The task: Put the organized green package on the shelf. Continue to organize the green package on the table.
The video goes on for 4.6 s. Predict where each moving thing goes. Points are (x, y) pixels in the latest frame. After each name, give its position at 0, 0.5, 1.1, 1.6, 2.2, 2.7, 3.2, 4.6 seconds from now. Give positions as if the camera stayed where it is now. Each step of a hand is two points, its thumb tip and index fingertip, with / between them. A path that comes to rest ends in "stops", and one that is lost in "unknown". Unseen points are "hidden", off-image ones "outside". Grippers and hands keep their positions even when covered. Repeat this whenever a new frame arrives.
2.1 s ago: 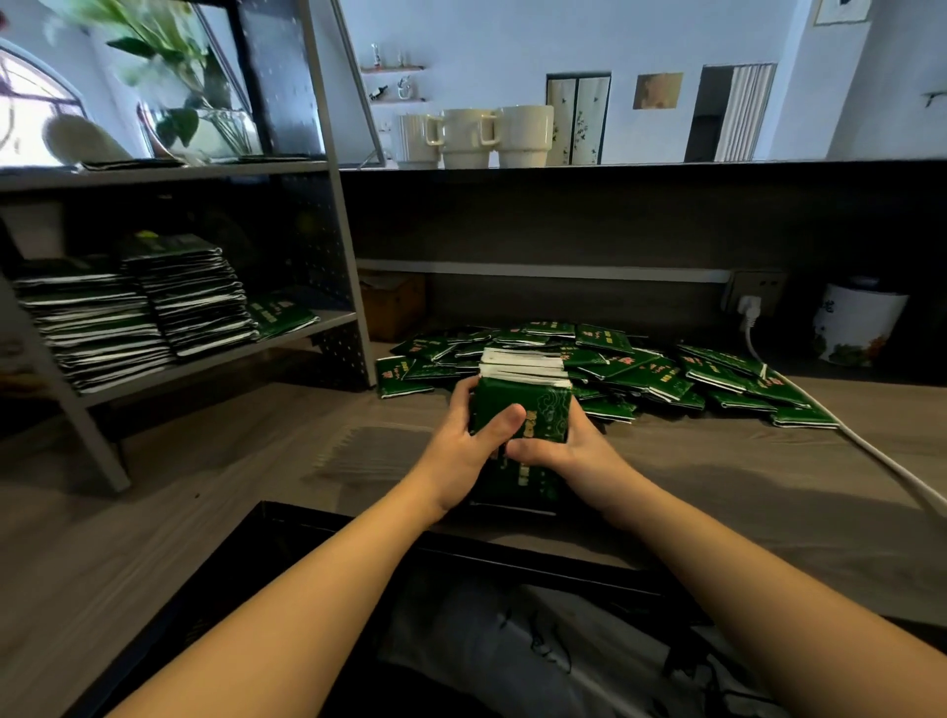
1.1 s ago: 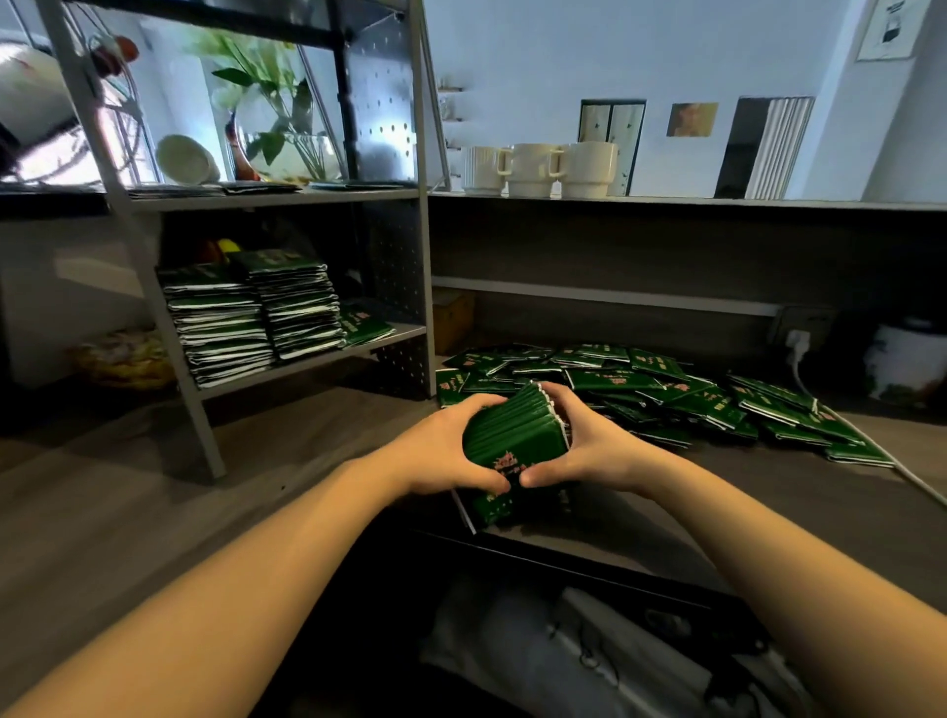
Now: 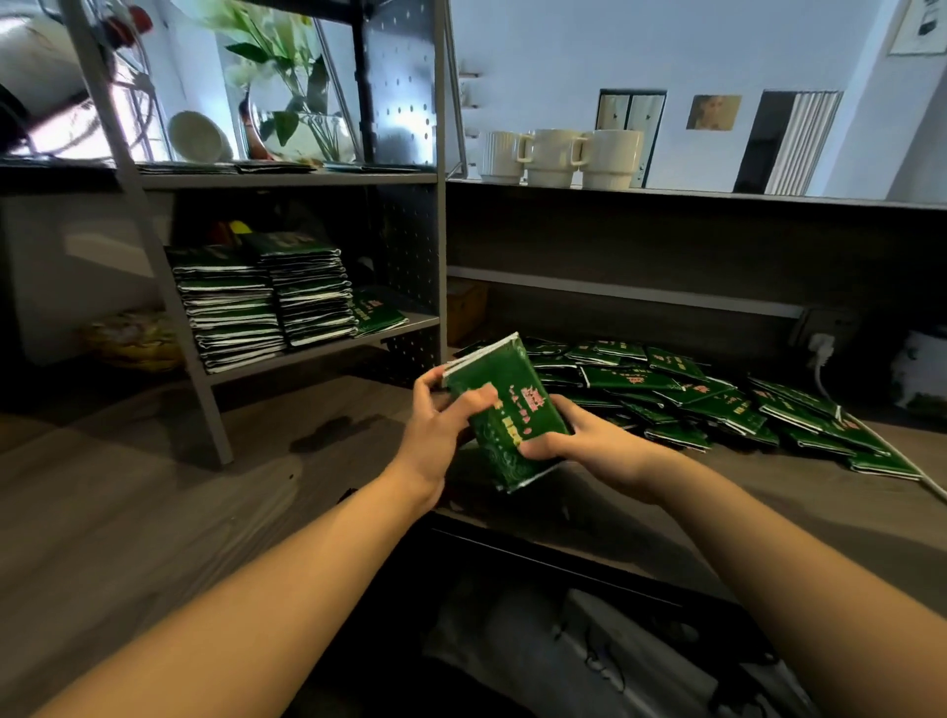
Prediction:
stack of green packets: (506, 412) (451, 338) (410, 275) (394, 280) (379, 279) stops
left hand: (494, 393)/(461, 373) (439, 348)/(440, 328) (404, 261)/(410, 287) (397, 300)/(380, 307) (369, 331)/(358, 335) (366, 332)/(359, 330) (402, 354)/(383, 339) (572, 406)/(576, 405)
right hand: (519, 449)/(515, 405) (455, 351)/(433, 349) (420, 252)/(404, 278) (397, 241)/(386, 269) (384, 240)/(388, 236) (378, 239)/(377, 239) (407, 251)/(421, 259) (637, 385)/(634, 371)

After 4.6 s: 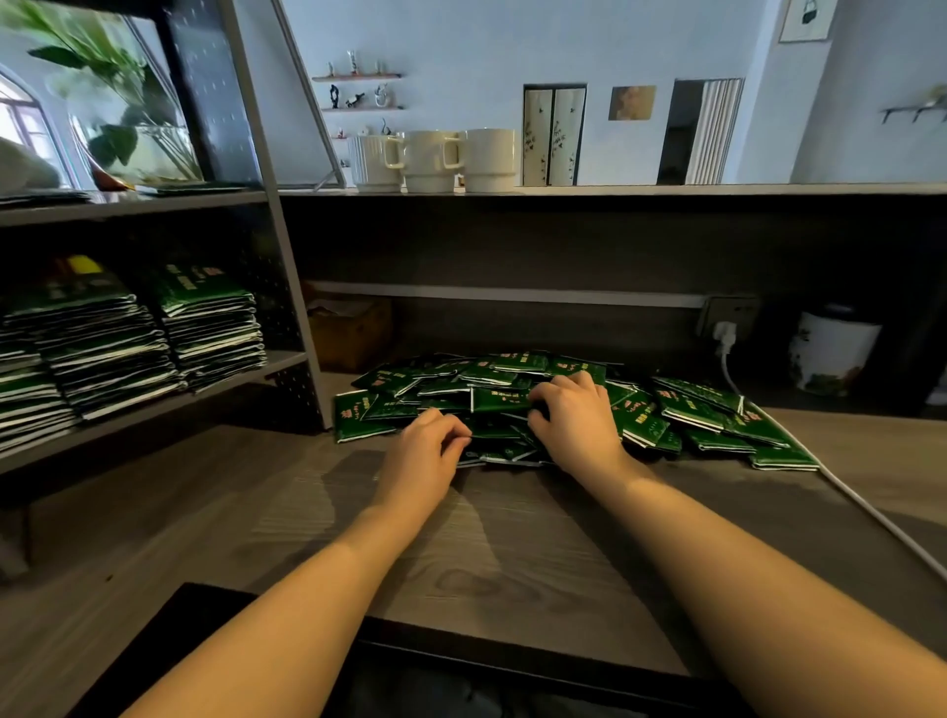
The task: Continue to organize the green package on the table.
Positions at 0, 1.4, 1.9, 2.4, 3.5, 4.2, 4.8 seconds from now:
bundle of green packets: (481, 438) (453, 448) (497, 489) (461, 463) (455, 468) (457, 477) (489, 485)
green packet: (511, 400) (544, 473) (509, 492) (464, 463) (459, 467) hidden hidden
green packet: hidden hidden hidden (580, 413) (563, 417) (536, 459) (494, 487)
left hand: (466, 436)/(469, 434) (436, 457)/(432, 452) (469, 482)/(476, 465) (444, 466)/(420, 439) (431, 465)/(405, 436) (443, 465)/(416, 434) (471, 489)/(467, 461)
right hand: (532, 405)/(531, 388) (578, 474)/(583, 461) (544, 490)/(570, 495) (577, 449)/(587, 444) (584, 441)/(579, 414) (566, 476)/(574, 458) (548, 480)/(563, 474)

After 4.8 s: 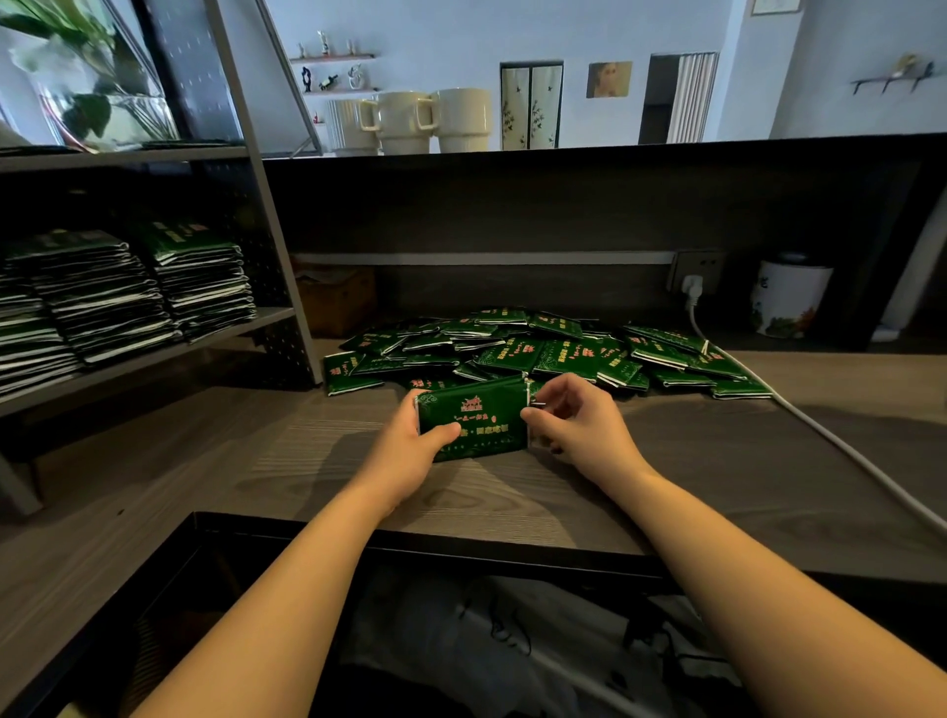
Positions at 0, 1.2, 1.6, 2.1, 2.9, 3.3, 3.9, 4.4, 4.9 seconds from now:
bundle of green packets: (472, 417) (458, 414) (454, 410) (435, 416) (467, 417) (486, 421) (440, 402) stops
green packet: (476, 417) (461, 415) (457, 412) hidden hidden hidden hidden hidden hidden
few green packets: (574, 360) (603, 362) (560, 361) (506, 418) (509, 424) (490, 426) (441, 405) stops
left hand: (455, 423)/(451, 397) (441, 413)/(433, 390) (435, 404)/(405, 377) (460, 431)/(440, 390) (443, 426)/(449, 391) (474, 436)/(458, 396) (419, 398)/(376, 378) (417, 405)/(400, 388) (424, 405)/(400, 384)
right hand: (526, 409)/(539, 403) (613, 377)/(625, 374) (596, 383)/(589, 362) (543, 407)/(547, 385) (528, 425)/(542, 382) (511, 436)/(528, 387) (540, 394)/(547, 381) (508, 355)/(535, 392) (529, 358)/(544, 372)

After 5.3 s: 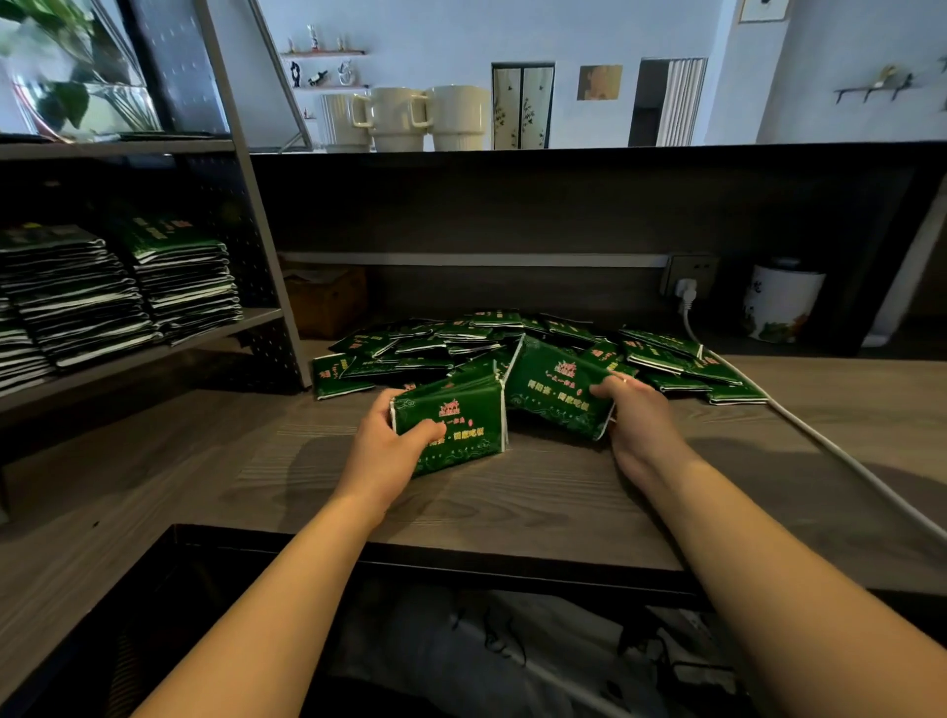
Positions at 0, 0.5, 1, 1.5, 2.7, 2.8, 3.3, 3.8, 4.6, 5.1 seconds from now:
bundle of green packets: (450, 423) (443, 432) (473, 431) (426, 412) (442, 404) (447, 405) (470, 435) (428, 412) (470, 427) (472, 418)
green packet: (559, 388) (523, 416) (476, 437) (429, 416) hidden hidden hidden hidden hidden hidden
green packet: hidden hidden (558, 363) (562, 366) (498, 427) (496, 428) (474, 444) (435, 418) (475, 436) hidden
green packet: hidden hidden hidden hidden hidden hidden hidden (533, 388) (596, 345) (483, 439)
left hand: (442, 421)/(421, 395) (452, 405)/(431, 390) (461, 441)/(441, 397) (412, 409)/(363, 385) (435, 406)/(407, 381) (442, 401)/(400, 382) (465, 443)/(435, 394) (420, 414)/(352, 384) (464, 452)/(418, 398) (472, 447)/(436, 405)
right hand: (589, 393)/(584, 381) (558, 398)/(547, 386) (507, 445)/(508, 391) (551, 378)/(569, 412) (534, 427)/(531, 411) (528, 431)/(531, 413) (512, 439)/(512, 406) (527, 424)/(548, 386) (613, 377)/(600, 364) (515, 444)/(523, 405)

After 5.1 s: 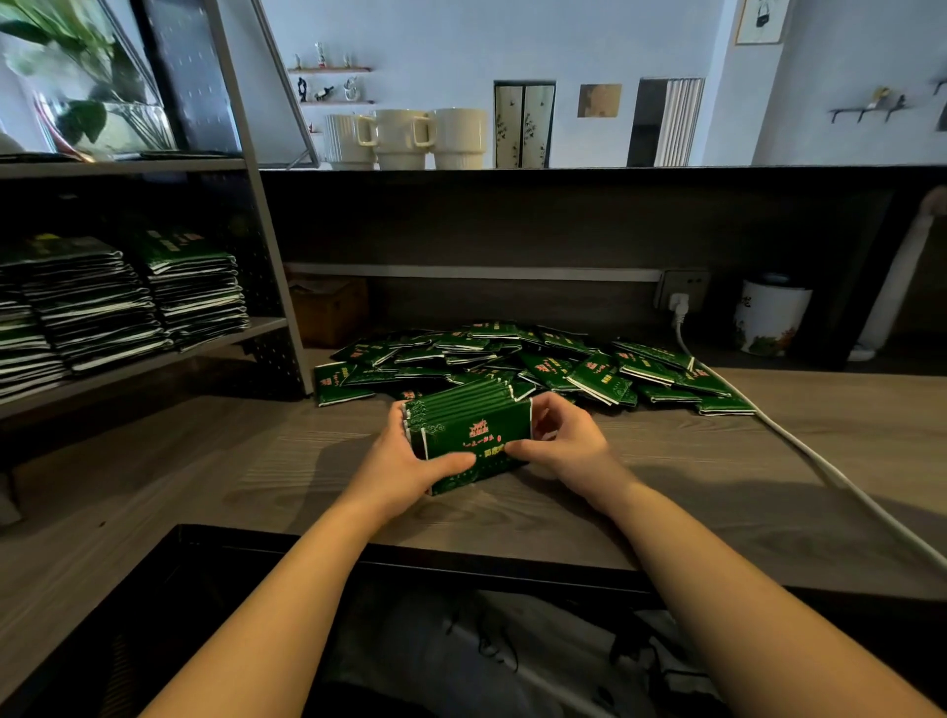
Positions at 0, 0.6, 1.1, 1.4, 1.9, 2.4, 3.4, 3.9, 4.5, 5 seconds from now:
bundle of green packets: (468, 425) (479, 443) (476, 445) (472, 446) (389, 402) (395, 417) (428, 429) (413, 433) (416, 429) (442, 437)
green packet: (478, 446) (481, 453) (479, 454) (473, 455) (394, 407) (401, 425) (432, 433) hidden hidden hidden
pair of green packets: hidden hidden hidden hidden (493, 388) (487, 383) (548, 354) (477, 413) (483, 427) (452, 450)
left hand: (467, 453)/(433, 412) (456, 469)/(447, 416) (451, 469)/(445, 422) (450, 465)/(443, 421) (382, 417)/(356, 396) (388, 430)/(360, 409) (418, 435)/(378, 401) (434, 434)/(362, 390) (421, 429)/(370, 385) (446, 478)/(408, 404)
right hand: (509, 450)/(517, 413) (510, 462)/(510, 404) (507, 464)/(508, 411) (500, 465)/(496, 419) (511, 413)/(517, 406) (478, 405)/(499, 372) (576, 378)/(563, 370) (510, 422)/(505, 418) (515, 423)/(518, 386) (473, 465)/(479, 400)

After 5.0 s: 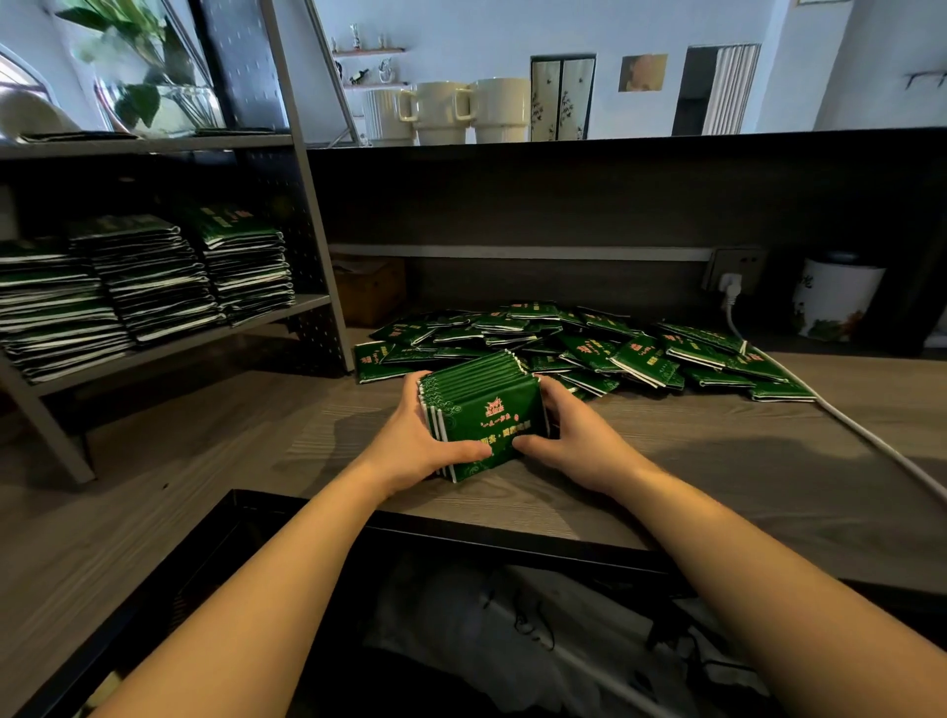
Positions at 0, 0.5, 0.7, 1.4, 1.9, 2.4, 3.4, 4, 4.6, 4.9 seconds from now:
bundle of green packets: (482, 415) (494, 423) (497, 421) (540, 406) (535, 402) (538, 400) (552, 419) (518, 397) (519, 398) (528, 400)
pair of green packets: (493, 428) (497, 437) (500, 435) (548, 416) (543, 412) (547, 410) hidden hidden hidden hidden
green packet: hidden (647, 363) (647, 363) (647, 360) (659, 347) (656, 362) (557, 437) (530, 409) (530, 407) (540, 410)
green packet: hidden hidden hidden hidden hidden hidden (607, 352) (602, 354) (605, 350) (657, 364)
left hand: (486, 455)/(448, 381) (483, 452)/(451, 385) (481, 451)/(463, 399) (535, 420)/(475, 367) (530, 414)/(489, 379) (545, 415)/(487, 379) (541, 451)/(492, 375) (521, 407)/(467, 373) (523, 409)/(466, 366) (538, 410)/(461, 361)
right hand: (513, 444)/(520, 379) (505, 463)/(517, 384) (515, 453)/(525, 387) (629, 380)/(661, 358) (678, 355)/(669, 352) (683, 372)/(671, 359) (592, 449)/(594, 376) (600, 373)/(624, 344) (632, 340)/(629, 343) (687, 363)/(679, 357)

